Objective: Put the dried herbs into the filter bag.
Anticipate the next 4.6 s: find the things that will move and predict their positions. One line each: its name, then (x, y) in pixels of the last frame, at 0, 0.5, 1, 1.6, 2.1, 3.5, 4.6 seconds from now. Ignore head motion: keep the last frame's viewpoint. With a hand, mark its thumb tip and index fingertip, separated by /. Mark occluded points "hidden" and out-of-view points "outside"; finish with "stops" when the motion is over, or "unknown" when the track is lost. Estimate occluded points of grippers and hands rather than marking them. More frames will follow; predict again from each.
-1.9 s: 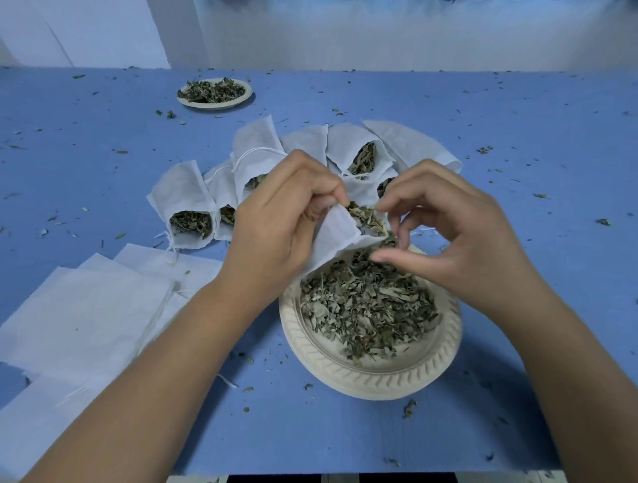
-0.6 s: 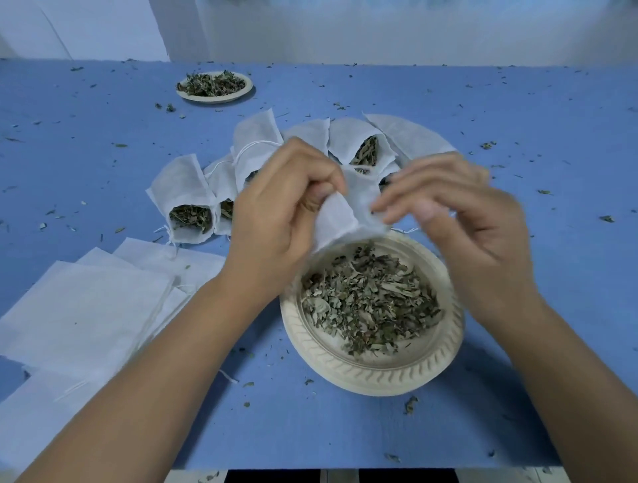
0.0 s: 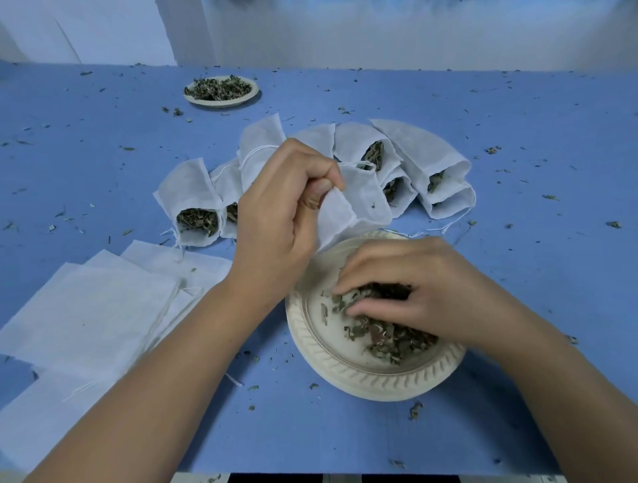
white filter bag: (346, 211) (352, 237) (352, 233) (350, 229) (366, 256) (360, 246) (360, 244)
dried herbs: (379, 309) (392, 210) (388, 224) (388, 312) (388, 312) (389, 223) (377, 310)
left hand: (305, 168)/(327, 178) (333, 178)/(349, 196) (325, 177)/(348, 190) (321, 174)/(343, 189) (349, 197)/(370, 216) (344, 187)/(360, 202) (345, 183)/(361, 201)
right hand: (344, 304)/(333, 288) (389, 217)/(423, 195) (386, 235)/(390, 193) (376, 251)/(380, 211) (386, 222)/(382, 255) (377, 234)/(371, 209) (380, 220)/(368, 263)

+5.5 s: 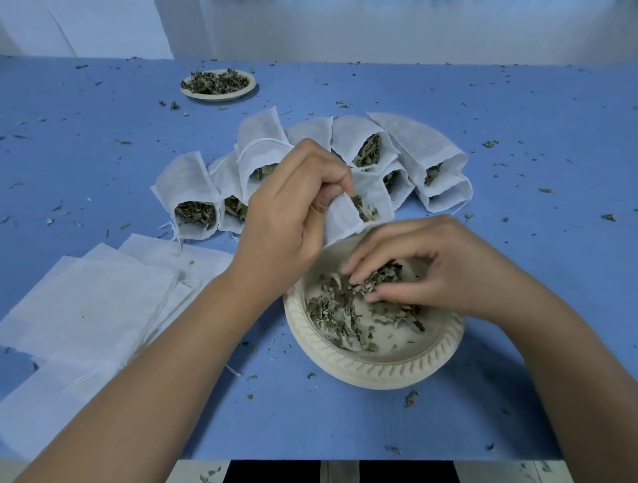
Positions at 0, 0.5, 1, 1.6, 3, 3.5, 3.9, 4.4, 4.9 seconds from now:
white filter bag: (347, 215) (355, 236) (361, 241) (355, 237) (359, 240) (363, 248) (354, 227) (350, 221) (351, 221)
dried herbs: (379, 279) (405, 211) (404, 234) (364, 300) (398, 219) (342, 305) stops
left hand: (318, 162)/(338, 177) (331, 180)/(359, 197) (353, 181)/(367, 201) (339, 182)/(358, 199) (352, 176)/(364, 201) (355, 195)/(368, 212) (336, 172)/(352, 192) (319, 166)/(338, 182) (325, 166)/(344, 182)
right hand: (361, 299)/(351, 283) (387, 216)/(402, 175) (376, 228)/(384, 226) (400, 213)/(373, 256) (383, 228)/(391, 214) (375, 229)/(375, 235) (393, 233)/(403, 201) (374, 290)/(368, 271) (348, 328)/(326, 298)

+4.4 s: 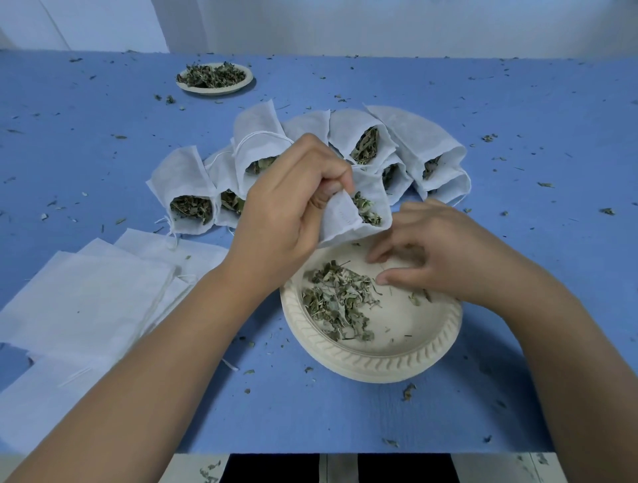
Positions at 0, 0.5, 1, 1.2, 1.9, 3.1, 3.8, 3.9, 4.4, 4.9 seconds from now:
white filter bag: (347, 214) (347, 215) (344, 218) (354, 224) (353, 229) (354, 232) (346, 210) (346, 209) (344, 208) (348, 212)
dried herbs: (339, 299) (343, 302) (409, 205) (431, 178) (388, 228) (335, 311) (335, 311) (335, 311) (335, 311) (336, 322)
left hand: (315, 158)/(335, 175) (321, 158)/(340, 175) (324, 158)/(340, 177) (339, 158)/(355, 184) (341, 168)/(356, 187) (350, 166)/(369, 191) (316, 157)/(338, 174) (316, 153)/(338, 173) (311, 155)/(334, 171) (321, 159)/(343, 177)
right hand: (372, 285)/(365, 265) (345, 323)/(322, 292) (392, 238)/(407, 202) (420, 204)/(435, 179) (373, 225)/(366, 223) (373, 231)/(366, 236) (371, 243)/(387, 316) (381, 231)/(374, 296) (367, 235)/(363, 253) (343, 328)/(323, 316)

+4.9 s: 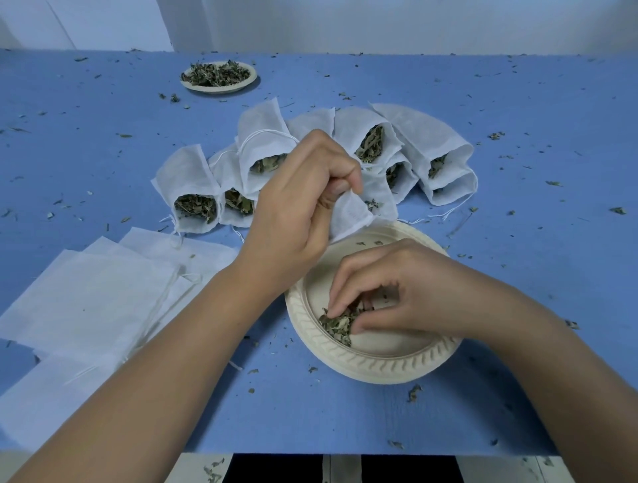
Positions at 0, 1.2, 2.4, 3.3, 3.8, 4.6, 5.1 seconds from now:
white filter bag: (354, 211) (366, 239) (356, 209) (355, 206) (357, 209) (358, 214) (360, 225)
dried herbs: (341, 323) (344, 291) (344, 291) (344, 291) (336, 304) (429, 182) hidden
left hand: (326, 158)/(349, 176) (359, 177)/(374, 198) (320, 157)/(346, 175) (320, 156)/(343, 172) (321, 162)/(347, 176) (331, 161)/(353, 180) (346, 166)/(366, 187)
right hand: (348, 328)/(328, 316) (380, 227)/(391, 254) (364, 249)/(366, 279) (375, 281)/(359, 265) (335, 309)/(326, 306) (419, 191)/(446, 175) (381, 208)/(364, 217)

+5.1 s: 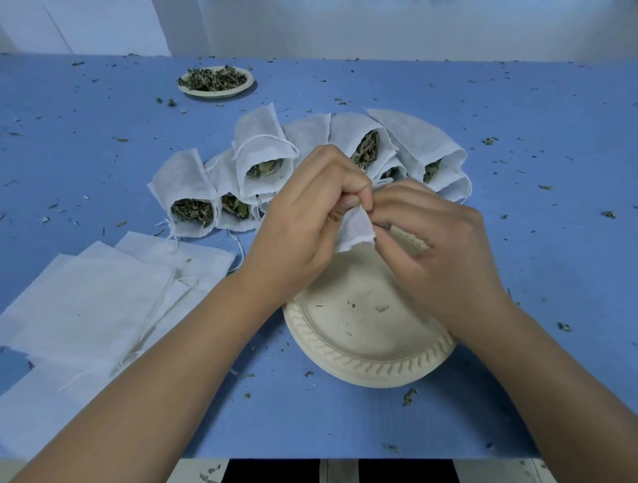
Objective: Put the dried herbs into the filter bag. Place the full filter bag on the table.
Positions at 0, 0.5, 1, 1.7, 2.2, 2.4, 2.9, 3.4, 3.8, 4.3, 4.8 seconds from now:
white filter bag: (355, 229) (361, 240) (355, 235) (413, 54) (399, 122) (400, 119) (391, 110) stops
left hand: (341, 171)/(360, 192) (352, 174)/(367, 202) (364, 181)/(381, 185) (366, 60)/outside (356, 122)/(386, 88) (360, 123)/(386, 77) (364, 141)/(383, 91) (217, 78)/(221, 87) (254, 129)/(257, 135) (260, 121)/(252, 129) (217, 92)/(220, 101)
right hand: (376, 212)/(359, 221) (345, 253)/(349, 248) (359, 237)/(361, 251) (451, 86)/(428, 73) (405, 159)/(399, 178) (413, 151)/(415, 172) (396, 143)/(399, 168) (304, 54)/(309, 74) (299, 125)/(300, 121) (281, 122)/(290, 119) (296, 120)/(290, 116)

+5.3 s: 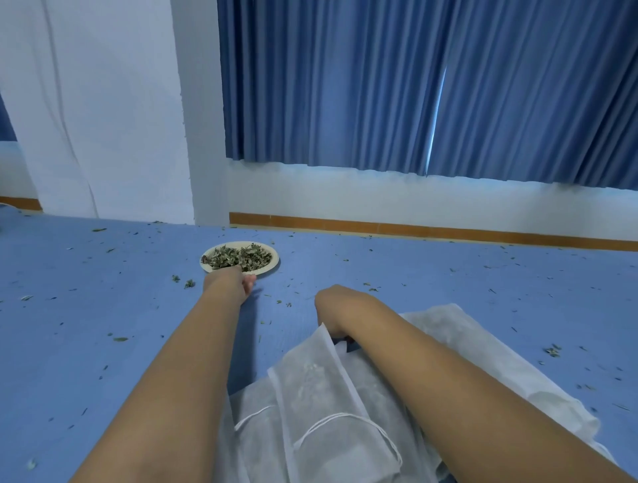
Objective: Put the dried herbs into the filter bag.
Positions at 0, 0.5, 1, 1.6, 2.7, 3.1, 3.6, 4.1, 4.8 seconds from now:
paper plate of dried herbs: (239, 259) (243, 259) (265, 260) outside hidden hidden hidden hidden hidden
left hand: (239, 272)/(241, 271) (242, 265)/(241, 272) (263, 276)/(269, 273) outside unknown
right hand: (339, 325)/(334, 323) (339, 331)/(343, 336) (345, 334)/(345, 333) outside outside outside outside outside outside

